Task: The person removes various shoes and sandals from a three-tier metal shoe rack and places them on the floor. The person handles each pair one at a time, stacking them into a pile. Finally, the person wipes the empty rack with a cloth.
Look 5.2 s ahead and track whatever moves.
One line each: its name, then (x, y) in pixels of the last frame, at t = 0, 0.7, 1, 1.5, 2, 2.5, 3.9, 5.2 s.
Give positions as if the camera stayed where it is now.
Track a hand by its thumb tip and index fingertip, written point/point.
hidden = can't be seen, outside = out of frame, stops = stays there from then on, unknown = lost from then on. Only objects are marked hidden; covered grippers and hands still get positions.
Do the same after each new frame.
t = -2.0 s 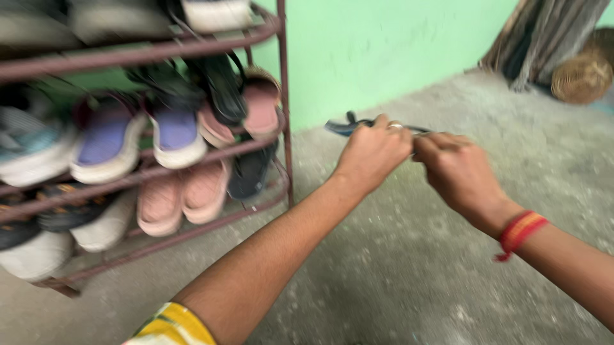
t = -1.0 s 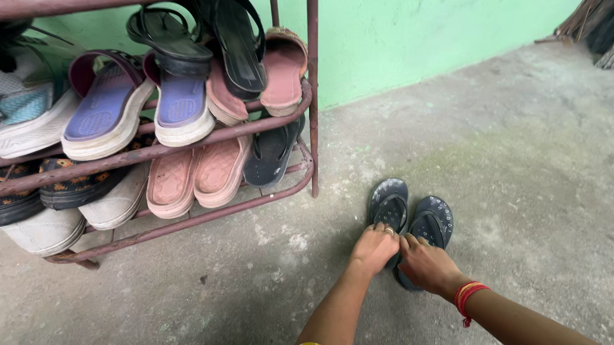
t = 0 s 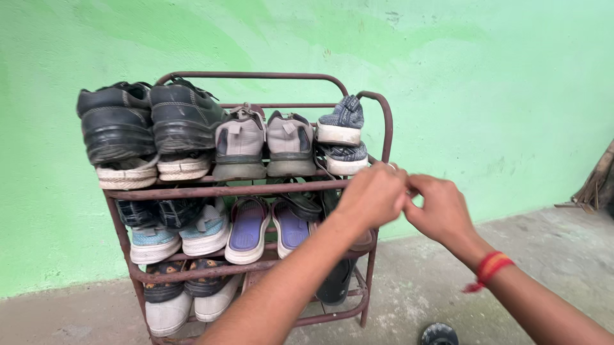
grey knit sneaker: (342, 121) (350, 108) (347, 117) (348, 119) (369, 137) (423, 176) (501, 335) outside
grey knit sneaker: (343, 157) (348, 151) (350, 148) (353, 156) (393, 196) (467, 258) outside outside
left hand: (402, 192)/(397, 185) (342, 150)/(352, 90) (345, 160)/(344, 95) (361, 147)/(329, 98) (396, 161)/(345, 117) (470, 236)/(410, 174) (502, 327)/(493, 329) outside/(496, 343)
right hand: (405, 196)/(406, 188) (335, 159)/(375, 112) (334, 163)/(360, 115) (330, 169)/(360, 125) (367, 205)/(398, 156) (443, 252)/(471, 212) outside/(534, 341) outside/(499, 330)

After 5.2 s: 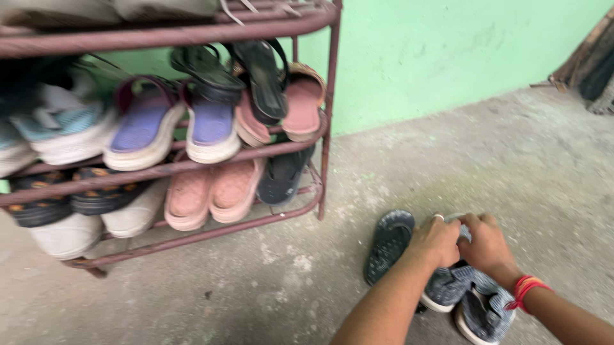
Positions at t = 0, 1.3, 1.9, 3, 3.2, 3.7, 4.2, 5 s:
black strappy sandal: (206, 71) (184, 66) (175, 73) (161, 81) (177, 93) (147, 125) (162, 147) (378, 228)
black strappy sandal: (263, 79) (256, 66) (251, 73) (260, 90) (263, 98) (248, 105) (252, 112) (422, 194)
left hand: (454, 249)/(455, 228) (229, 107)/(229, 82) (226, 112)/(229, 82) (230, 123)/(223, 114) (215, 121)/(190, 108) (218, 148)/(175, 122) (235, 144)/(192, 145) (390, 219)/(342, 191)
right hand: (461, 238)/(458, 215) (244, 104)/(266, 80) (246, 107)/(263, 73) (269, 112)/(274, 120) (272, 116)/(278, 115) (232, 106)/(249, 103) (257, 105)/(268, 113) (403, 176)/(408, 177)

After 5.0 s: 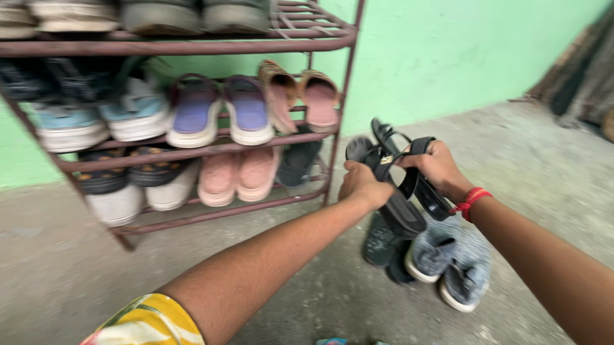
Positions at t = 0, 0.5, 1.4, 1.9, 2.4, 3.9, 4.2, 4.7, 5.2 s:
black strappy sandal: (386, 187) (408, 204) (367, 208) (362, 229) stops
black strappy sandal: (414, 171) (432, 199) (393, 198) (400, 215) stops
pink slide with woven strap: (279, 96) (279, 96) (279, 96) (279, 96) (279, 96) (271, 94) (268, 89) (272, 88) (287, 114)
pink slide with woven strap: (319, 100) (319, 100) (319, 100) (319, 100) (319, 100) (298, 86) (294, 84) (306, 92) (316, 105)
left hand: (389, 191)/(352, 171) (398, 203)/(393, 186) (388, 230)/(362, 214) (365, 211)/(350, 195) (303, 167)/(301, 161) (283, 139)/(284, 128) (284, 103)/(267, 103) (292, 92)/(273, 103) (315, 97)/(303, 112)
right hand: (399, 161)/(403, 162) (413, 189)/(430, 200) (399, 216)/(408, 216) (367, 208)/(361, 203) (302, 158)/(304, 157) (286, 109)/(290, 92) (291, 118)/(288, 99) (299, 99)/(298, 102) (313, 104)/(304, 112)

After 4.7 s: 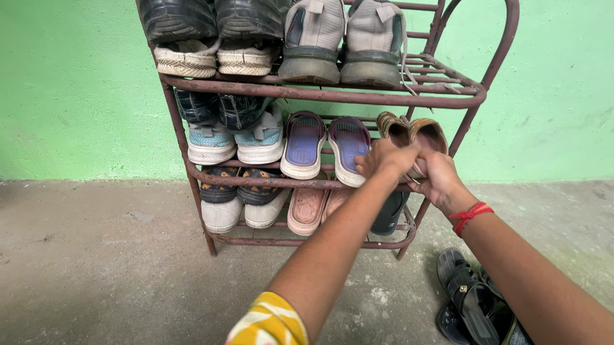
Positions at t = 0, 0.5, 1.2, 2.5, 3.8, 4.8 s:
pink slide with woven strap: (395, 136) (407, 162) (495, 220) (479, 280) (487, 290) (487, 290)
pink slide with woven strap: (427, 144) (438, 159) (535, 210) (521, 290) hidden (518, 286)
left hand: (420, 145)/(392, 149) (449, 154)/(423, 164) (609, 234)/(579, 247) (516, 322)/(488, 292) (415, 191)/(419, 174) (327, 168)/(300, 152)
right hand: (417, 150)/(414, 152) (436, 158)/(423, 163) (564, 236)/(535, 218) (515, 305)/(524, 288) (414, 176)/(416, 175) (337, 164)/(353, 148)

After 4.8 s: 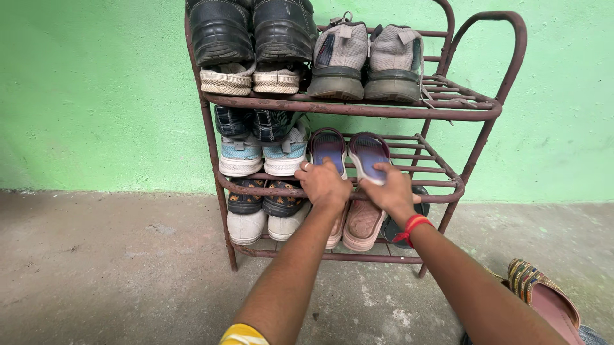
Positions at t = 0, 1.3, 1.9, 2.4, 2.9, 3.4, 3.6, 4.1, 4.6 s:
purple slide with white sole: (327, 154) (349, 163) (388, 173) (464, 206) (547, 250) (601, 330) outside (605, 343) (608, 340)
purple slide with white sole: (371, 158) (376, 149) (426, 162) (527, 191) outside outside outside outside outside
left hand: (352, 183)/(325, 167) (386, 160)/(352, 161) (442, 173)/(437, 181) (587, 215)/(563, 218) outside outside outside outside outside
right hand: (361, 180)/(377, 164) (397, 171)/(401, 156) (444, 166)/(425, 174) (574, 207)/(545, 214) outside outside outside outside outside

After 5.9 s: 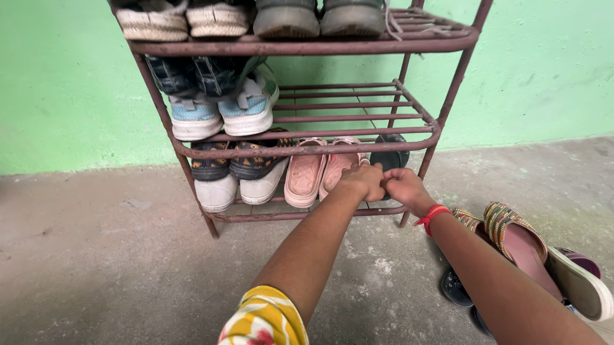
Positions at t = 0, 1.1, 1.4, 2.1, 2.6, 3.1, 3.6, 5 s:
black flip-flop: (389, 156) (388, 164) (388, 168) (390, 175) (425, 195) (430, 193) (550, 214) (570, 264)
dark flip-flop with blue mark: hidden hidden hidden (371, 170) (403, 191) (418, 201) (520, 233) (525, 241)
left hand: (379, 194)/(376, 173) (376, 206)/(370, 183) (379, 208)/(371, 182) (384, 186)/(370, 175) (420, 207)/(384, 186) (438, 213)/(412, 181) (528, 239)/(497, 203) (521, 256)/(504, 222)
right hand: (384, 185)/(380, 183) (376, 191)/(383, 180) (379, 184)/(384, 180) (405, 194)/(402, 186) (453, 220)/(444, 217) (439, 190)/(434, 199) (554, 212)/(547, 227) (600, 274)/(601, 262)

